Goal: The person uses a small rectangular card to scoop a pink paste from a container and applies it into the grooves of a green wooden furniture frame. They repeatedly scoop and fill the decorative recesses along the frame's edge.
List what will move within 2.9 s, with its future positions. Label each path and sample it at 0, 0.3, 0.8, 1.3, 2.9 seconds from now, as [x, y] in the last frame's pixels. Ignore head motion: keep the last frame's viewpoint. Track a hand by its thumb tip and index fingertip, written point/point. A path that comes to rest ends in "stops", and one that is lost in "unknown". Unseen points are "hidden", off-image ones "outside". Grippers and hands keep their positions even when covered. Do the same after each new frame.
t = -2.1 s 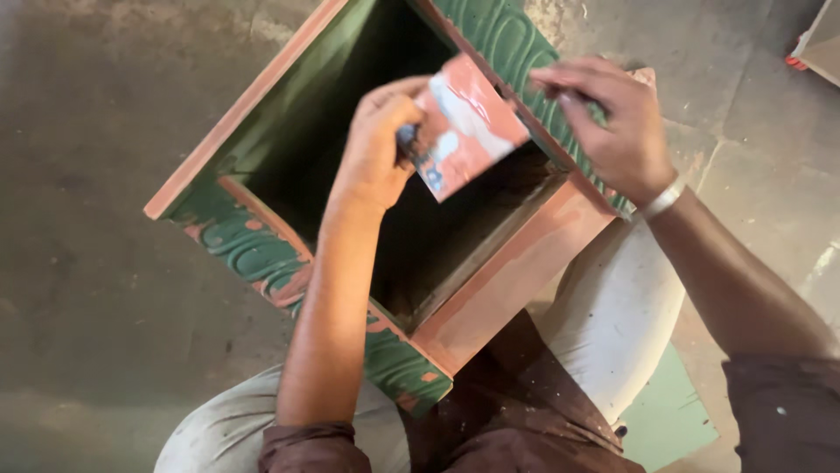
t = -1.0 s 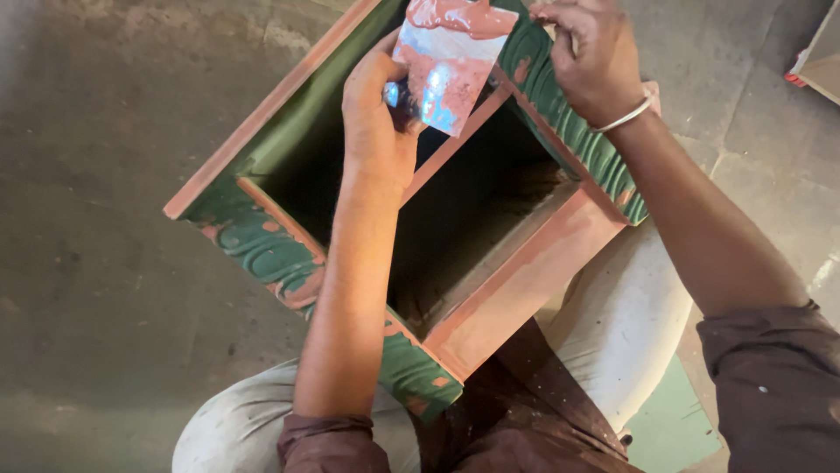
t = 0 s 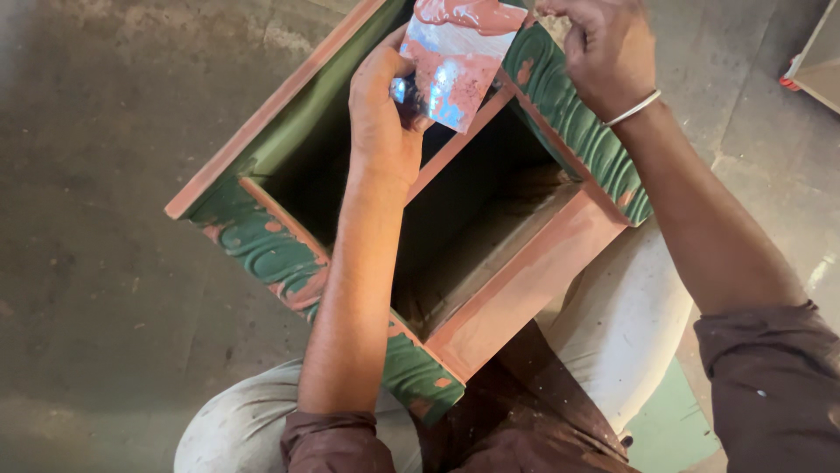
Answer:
small rectangular scraper card with pink paste: [459, 58] [460, 59] [487, 100] [489, 141] [410, 42]
left hand: [399, 57]/[431, 18] [399, 57]/[429, 17] [430, 81]/[469, 51] [444, 113]/[490, 83] [349, 32]/[362, 33]
right hand: [582, 26]/[548, 11] [579, 39]/[540, 32] [605, 42]/[573, 28] [560, 133]/[529, 99] [551, 26]/[510, 12]

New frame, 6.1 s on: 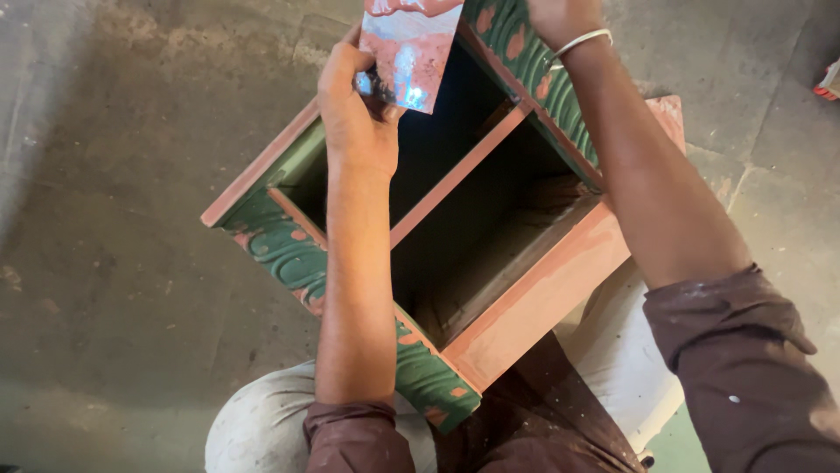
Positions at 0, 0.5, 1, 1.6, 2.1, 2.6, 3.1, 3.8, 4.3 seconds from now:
small rectangular scraper card with pink paste: [408, 46] [412, 47] [408, 45] [448, 69] [420, 46] [411, 45] [403, 49] [484, 114] [514, 159]
left hand: [359, 48]/[378, 14] [364, 51]/[380, 21] [358, 56]/[377, 23] [400, 58]/[409, 47] [374, 47]/[390, 13] [364, 50]/[383, 17] [359, 53]/[377, 19] [441, 102]/[479, 69] [478, 135]/[512, 112]

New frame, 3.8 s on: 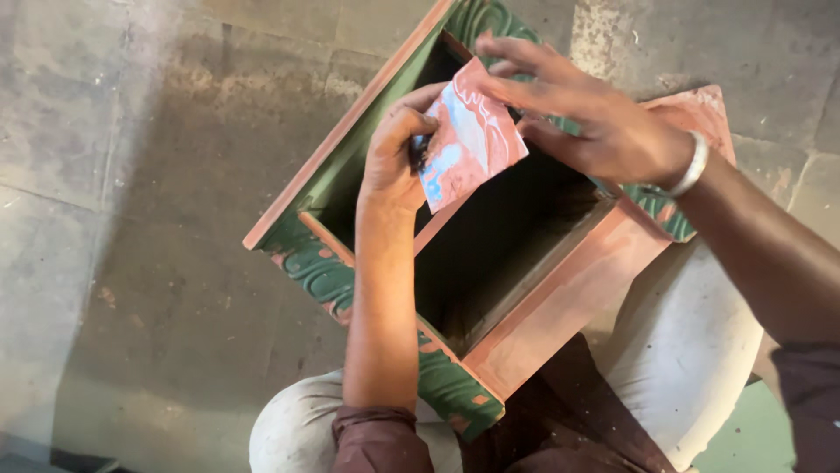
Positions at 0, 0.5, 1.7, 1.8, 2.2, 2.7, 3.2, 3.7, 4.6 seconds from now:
small rectangular scraper card with pink paste: [470, 135] [495, 177] [485, 285] [499, 311] [502, 345] [523, 331] [533, 349] [547, 328] [530, 311]
left hand: [428, 127]/[463, 94] [459, 156]/[492, 133] [452, 279]/[469, 261] [461, 295]/[481, 279] [464, 325]/[492, 303] [475, 310]/[503, 284] [491, 323]/[513, 315] [507, 301]/[538, 284] [487, 283]/[507, 274]
right hand: [529, 138]/[486, 88] [596, 134]/[529, 113] [604, 319]/[537, 283] [585, 325]/[523, 271] [625, 341]/[541, 332] [603, 351]/[566, 288] [613, 338]/[570, 303] [616, 358]/[544, 329] [658, 409]/[609, 368]

